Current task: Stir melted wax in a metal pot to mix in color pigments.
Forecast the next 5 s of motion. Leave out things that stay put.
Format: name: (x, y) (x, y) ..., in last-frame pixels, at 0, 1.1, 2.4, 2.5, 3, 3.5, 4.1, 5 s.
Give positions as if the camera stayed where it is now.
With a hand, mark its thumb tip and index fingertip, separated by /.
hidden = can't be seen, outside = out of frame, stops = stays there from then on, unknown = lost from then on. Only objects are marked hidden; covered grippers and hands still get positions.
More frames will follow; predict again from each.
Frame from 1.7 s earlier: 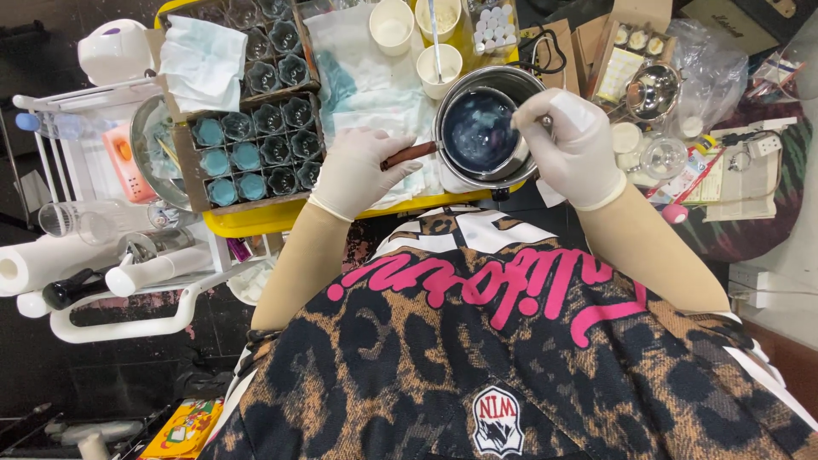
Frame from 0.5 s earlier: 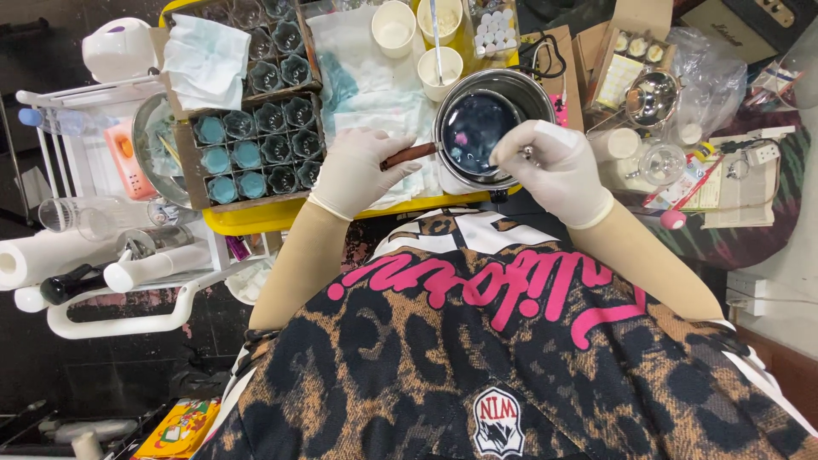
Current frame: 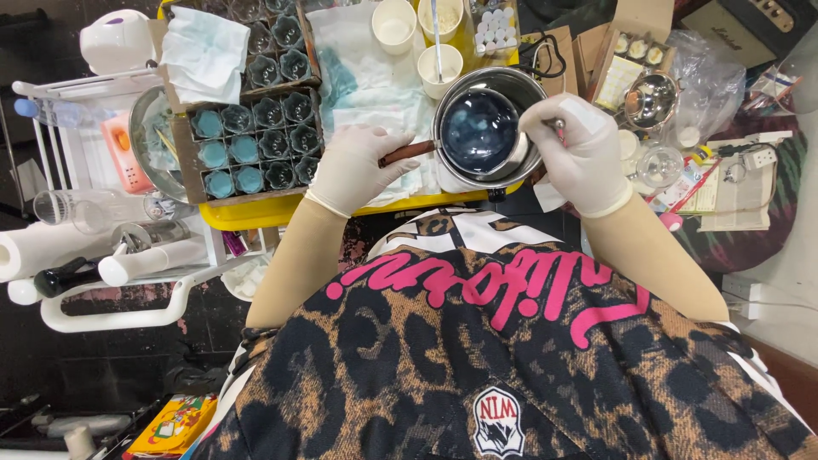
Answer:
thin metal stirring rod: (529, 138) (532, 140) (530, 91) (543, 93) (556, 90) (553, 111) (554, 94) (540, 107)
left hand: (414, 166)/(412, 139) (430, 149)/(417, 134) stops
right hand: (533, 124)/(529, 123) (548, 130)/(532, 121) (533, 98)/(526, 89) (543, 97)/(535, 86) (591, 87)/(579, 82) (590, 82)/(585, 71) (621, 85)/(619, 67) (560, 112)/(555, 108)

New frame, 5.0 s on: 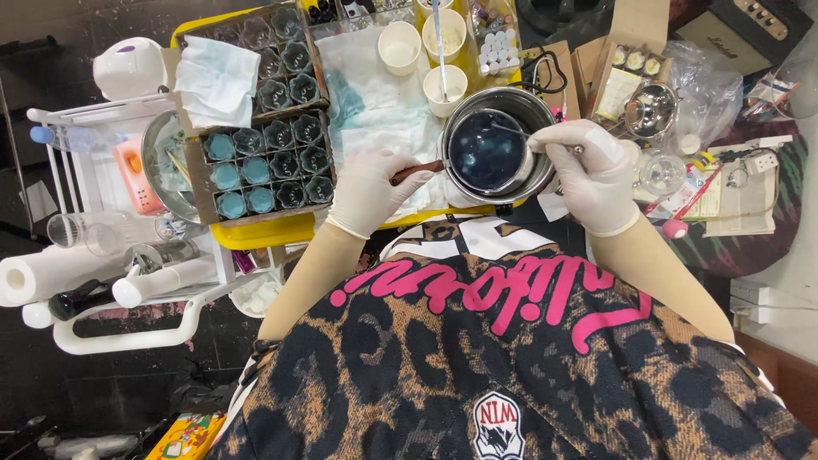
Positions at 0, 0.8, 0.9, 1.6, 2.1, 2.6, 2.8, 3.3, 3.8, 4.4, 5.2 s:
thin metal stirring rod: (530, 137) (501, 135) (508, 124) (508, 140) (502, 155) (517, 157) (489, 157) (520, 130) (482, 134) (465, 144) (482, 122)
left hand: (430, 175)/(421, 168) (427, 176)/(418, 170) (426, 175)/(417, 169) (426, 174)/(417, 166) (423, 175)/(414, 167) (418, 170)/(411, 165) (417, 170)/(407, 164) (412, 163)/(402, 161) stops
right hand: (550, 142)/(544, 138) (499, 142)/(493, 133) (509, 132)/(501, 119) (506, 151)/(500, 139) (500, 166)/(491, 159) (523, 157)/(518, 140) (494, 162)/(485, 148) (524, 131)/(521, 112) (473, 139)/(470, 128) (458, 156)/(453, 143) (477, 130)/(471, 118)

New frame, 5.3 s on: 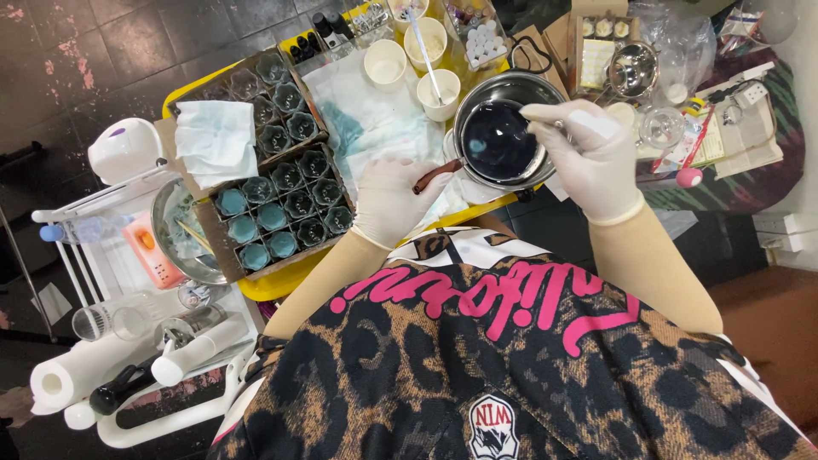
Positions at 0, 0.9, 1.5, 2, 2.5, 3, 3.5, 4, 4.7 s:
thin metal stirring rod: (537, 125) (545, 155) (551, 157) (560, 128) (538, 157) (559, 138) (561, 131) (530, 159) (559, 156)
right hand: (535, 127)/(530, 112) (548, 151)/(541, 138) (560, 151)/(552, 140) (591, 130)/(585, 121) (536, 157)/(528, 151) (573, 135)/(566, 132) (585, 134)/(579, 132) (560, 153)/(551, 147) (573, 149)/(567, 138)

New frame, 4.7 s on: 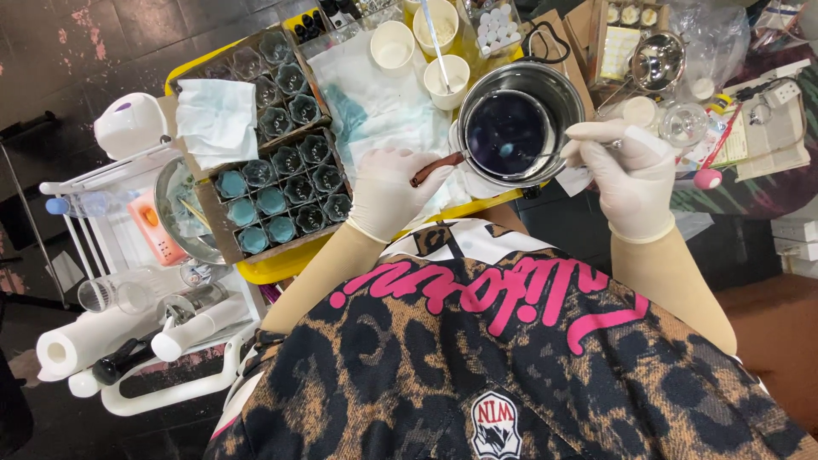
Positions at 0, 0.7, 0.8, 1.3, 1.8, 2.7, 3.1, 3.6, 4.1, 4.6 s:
thin metal stirring rod: (570, 149) (535, 120) (529, 104) (567, 132) (574, 121) (568, 137) (578, 139) (576, 139) (580, 135) (584, 139)
right hand: (585, 143)/(579, 131) (560, 112)/(549, 102) (549, 106)/(536, 100) (575, 121)/(564, 107) (622, 114)/(614, 102) (622, 116)/(614, 108) (625, 118)/(615, 115) (622, 117)/(616, 114) (642, 106)/(635, 96) (646, 109)/(633, 106)

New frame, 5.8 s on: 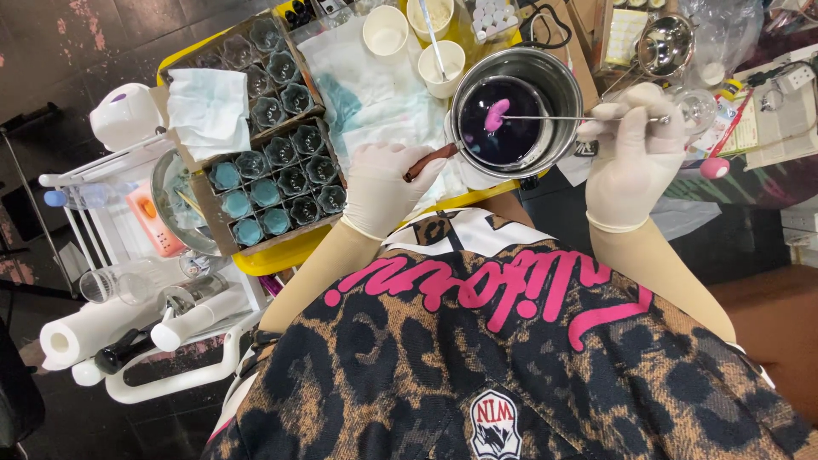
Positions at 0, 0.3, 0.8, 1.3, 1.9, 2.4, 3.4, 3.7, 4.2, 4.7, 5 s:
thin metal stirring rod: (578, 119) (576, 135) (534, 128) (559, 140) (561, 121) (530, 133) (549, 126) (552, 158) (567, 132) (537, 132) (566, 156)
right hand: (645, 105)/(634, 99) (613, 131)/(611, 130) (559, 128)/(552, 125) (579, 137)/(574, 129) (571, 123)/(566, 123) (548, 134)/(542, 128) (558, 131)/(556, 123) (563, 149)/(559, 141) (579, 128)/(578, 122) (543, 139)/(539, 136) (579, 141)/(574, 131)

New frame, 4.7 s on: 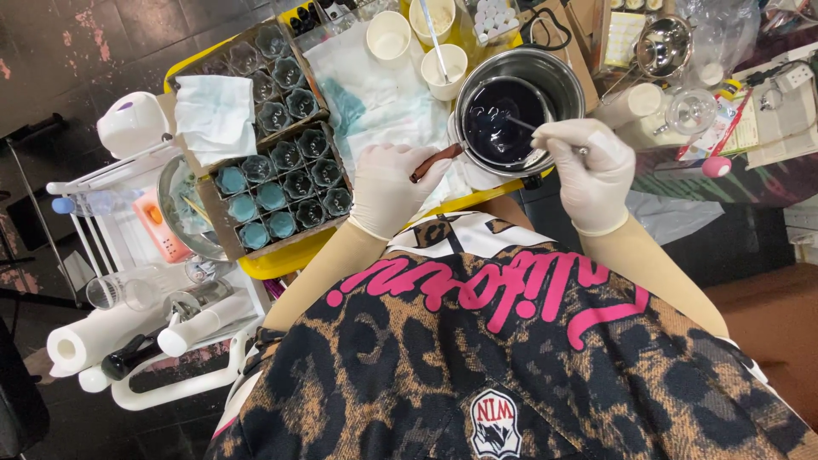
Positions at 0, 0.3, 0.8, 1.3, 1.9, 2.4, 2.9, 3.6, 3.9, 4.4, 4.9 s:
thin metal stirring rod: (542, 133) (570, 156) (563, 131) (541, 139) (545, 150) (579, 147) (557, 134) (566, 126) (566, 153) (574, 138) (553, 124)
right hand: (548, 139)/(544, 137) (583, 141)/(578, 131) (590, 135)/(578, 125) (573, 136)/(555, 135) (575, 134)/(560, 137) (604, 133)/(591, 129) (569, 135)/(561, 135) (582, 129)/(573, 127) (593, 135)/(579, 135) (586, 130)/(577, 130) (567, 128)/(556, 128)

